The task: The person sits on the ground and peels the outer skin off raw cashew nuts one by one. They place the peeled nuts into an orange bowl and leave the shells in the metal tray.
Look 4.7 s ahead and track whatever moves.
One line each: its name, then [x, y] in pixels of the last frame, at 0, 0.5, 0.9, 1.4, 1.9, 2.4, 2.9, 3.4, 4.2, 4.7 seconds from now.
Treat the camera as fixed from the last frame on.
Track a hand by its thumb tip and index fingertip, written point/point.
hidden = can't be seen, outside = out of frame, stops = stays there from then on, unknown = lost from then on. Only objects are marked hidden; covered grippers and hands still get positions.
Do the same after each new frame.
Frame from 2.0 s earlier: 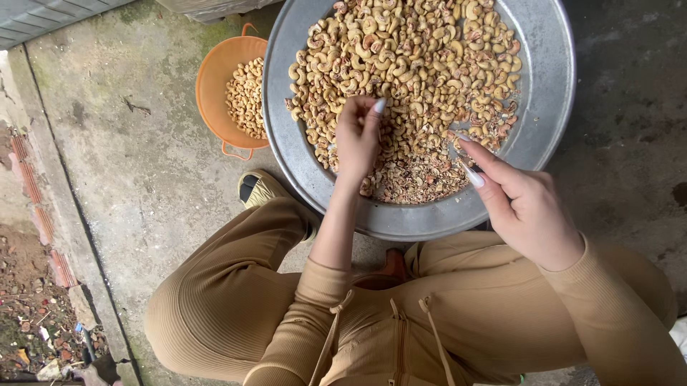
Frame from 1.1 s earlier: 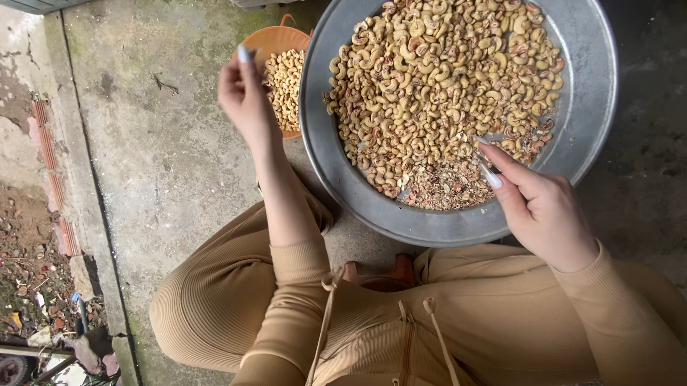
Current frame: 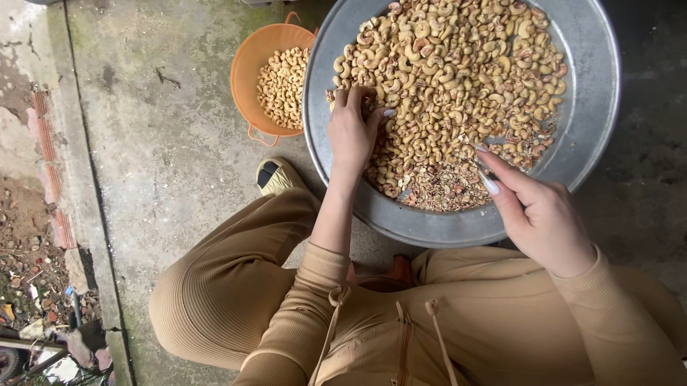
cashew nut: hidden [371, 95] [425, 119] [472, 154] [473, 158] [474, 156] [476, 158] [471, 162] [469, 163] [473, 159]
left hand: [387, 107]/[368, 95] [364, 102]/[365, 103] [415, 120]/[433, 107] [465, 161]/[477, 146] [468, 167]/[477, 149] [469, 164]/[475, 163] [473, 170]/[484, 150] [473, 176]/[480, 162] [473, 171]/[478, 163] [475, 169]/[483, 157]
right hand: [496, 187]/[481, 153] [496, 188]/[482, 153] [491, 185]/[477, 147] [495, 187]/[483, 142] [500, 182]/[483, 145] [489, 181]/[484, 143] [497, 187]/[485, 144] [495, 191]/[481, 146] [506, 184]/[485, 153] [514, 180]/[492, 151]

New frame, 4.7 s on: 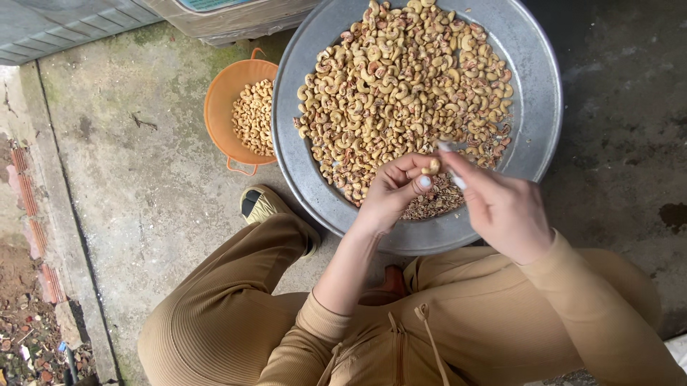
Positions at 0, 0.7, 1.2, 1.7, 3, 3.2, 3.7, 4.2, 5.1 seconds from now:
small metal peeling knife: [450, 172] [436, 189] [438, 171] [443, 171] [449, 173] [455, 176] [450, 185] [427, 180] [448, 182]
cashew nut: hidden hidden [390, 151] [415, 152] [388, 135] hidden hidden hidden hidden
left hand: [434, 177]/[441, 164] [349, 128]/[343, 126] [385, 147]/[397, 135] [408, 158]/[418, 141] [391, 148]/[399, 138] [331, 115]/[352, 131] [360, 121]/[363, 124] [408, 172]/[414, 166] [357, 130]/[362, 129]
right hand: [470, 182]/[445, 158] [459, 199]/[426, 176] [454, 181]/[431, 153] [458, 183]/[438, 155] [470, 188]/[443, 156] [473, 189]/[448, 158] [470, 196]/[440, 166] [439, 192]/[421, 157] [461, 194]/[438, 163]

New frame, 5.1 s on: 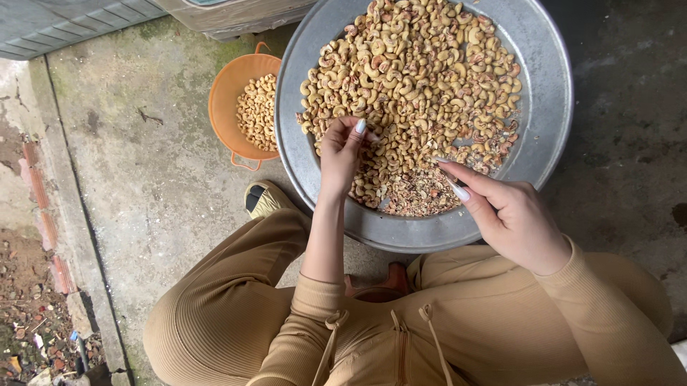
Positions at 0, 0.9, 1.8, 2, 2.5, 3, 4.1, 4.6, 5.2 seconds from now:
small metal peeling knife: [452, 181] [438, 180] [440, 181] [439, 178] [440, 177] [446, 180] [444, 177] [441, 179] [461, 167]
left hand: [361, 127]/[365, 126] [421, 172]/[434, 155] [423, 162]/[440, 152] [422, 161]/[439, 152] [427, 163]/[437, 156] [433, 170]/[439, 156] [439, 173]/[439, 158] [432, 169]/[435, 155] [385, 133]/[389, 151]
right hand: [465, 194]/[442, 162] [449, 192]/[432, 151] [453, 190]/[434, 150] [456, 184]/[436, 147] [457, 186]/[440, 143] [464, 187]/[441, 150] [467, 185]/[441, 150] [458, 189]/[435, 153] [482, 179]/[455, 146]

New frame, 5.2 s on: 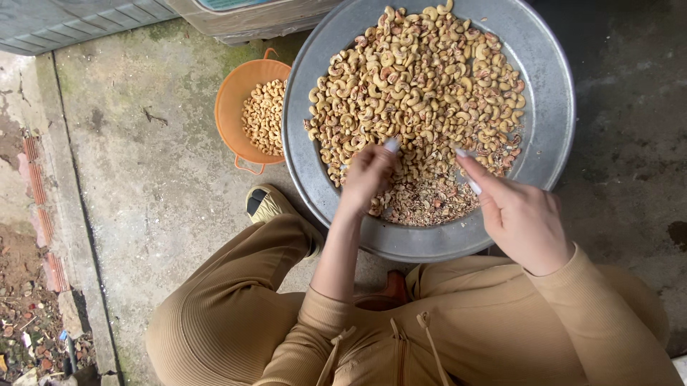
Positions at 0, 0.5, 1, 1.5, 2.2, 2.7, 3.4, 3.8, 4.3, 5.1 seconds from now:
small metal peeling knife: [468, 177] [465, 193] [456, 195] [456, 191] [452, 179] [453, 189] [464, 180] [465, 182] [471, 174] [483, 170]
cashew nut: hidden hidden hidden [381, 101] [444, 164] [445, 172] [451, 166] [449, 169] [449, 163] [470, 163]
left hand: [393, 141]/[396, 159] [356, 106]/[360, 91] [371, 101]/[389, 81] [376, 105]/[382, 99] [435, 178]/[445, 157] [441, 187]/[451, 164] [444, 180]/[453, 162] [452, 181]/[456, 161] [430, 155]/[455, 163] [458, 176]/[477, 155]
right hand: [489, 190]/[463, 156] [485, 205]/[458, 170] [478, 206]/[448, 175] [469, 202]/[448, 170] [467, 191]/[451, 152] [465, 202]/[450, 157] [485, 186]/[462, 153] [485, 186]/[459, 152] [482, 188]/[471, 146] [492, 184]/[481, 141]

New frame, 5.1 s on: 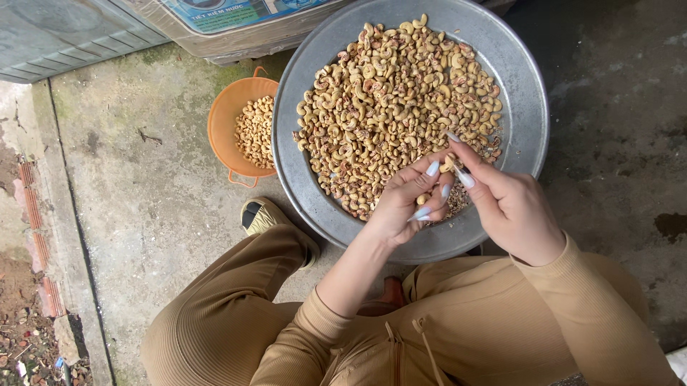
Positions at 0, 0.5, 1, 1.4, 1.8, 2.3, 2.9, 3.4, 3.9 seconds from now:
small metal peeling knife: [458, 168] [469, 164] [480, 164] [457, 170] [443, 179] [447, 182] [444, 184] [447, 188] [449, 188]
cashew nut: hidden hidden hidden [430, 164] [427, 172] [433, 173] [437, 173] stops
left hand: [437, 176]/[453, 155] [413, 152]/[436, 146] [415, 191]/[415, 194] [424, 173]/[434, 160] [423, 176]/[433, 161] [428, 180]/[436, 163] [432, 180]/[440, 179] [428, 178]/[434, 171] [435, 185]/[440, 187]
right hand: [468, 182]/[455, 142] [471, 176]/[463, 137] [489, 175]/[473, 143] [469, 183]/[455, 146] [456, 189]/[437, 153] [456, 192]/[442, 155] [457, 194]/[440, 158] stops

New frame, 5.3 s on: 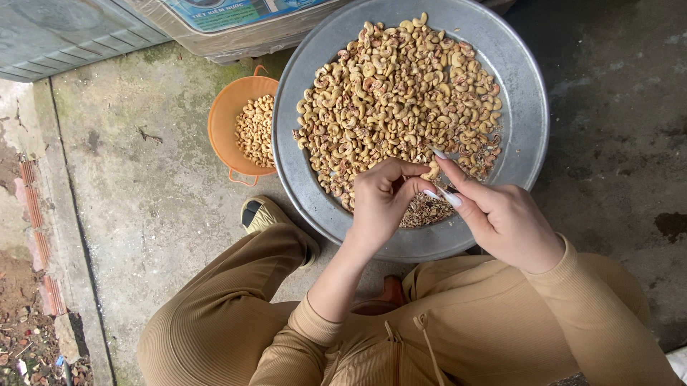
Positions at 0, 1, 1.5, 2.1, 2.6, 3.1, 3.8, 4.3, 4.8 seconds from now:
small metal peeling knife: [444, 190] [474, 169] [476, 182] [440, 182] [504, 145] [488, 169] [451, 178] stops
left hand: [432, 182]/[427, 179] [395, 140]/[395, 173] [428, 169]/[428, 168] [427, 175]/[428, 167] [413, 152]/[413, 152] [409, 181]/[422, 152] [422, 166]/[434, 160] [426, 167]/[435, 165] [428, 177]/[439, 156]
right hand: [458, 200]/[439, 159] [479, 182]/[463, 148] [482, 193]/[462, 164] [452, 195]/[438, 153] [507, 161]/[501, 117] [495, 184]/[478, 152] [464, 187]/[442, 152] [462, 185]/[440, 150] [468, 185]/[442, 149]

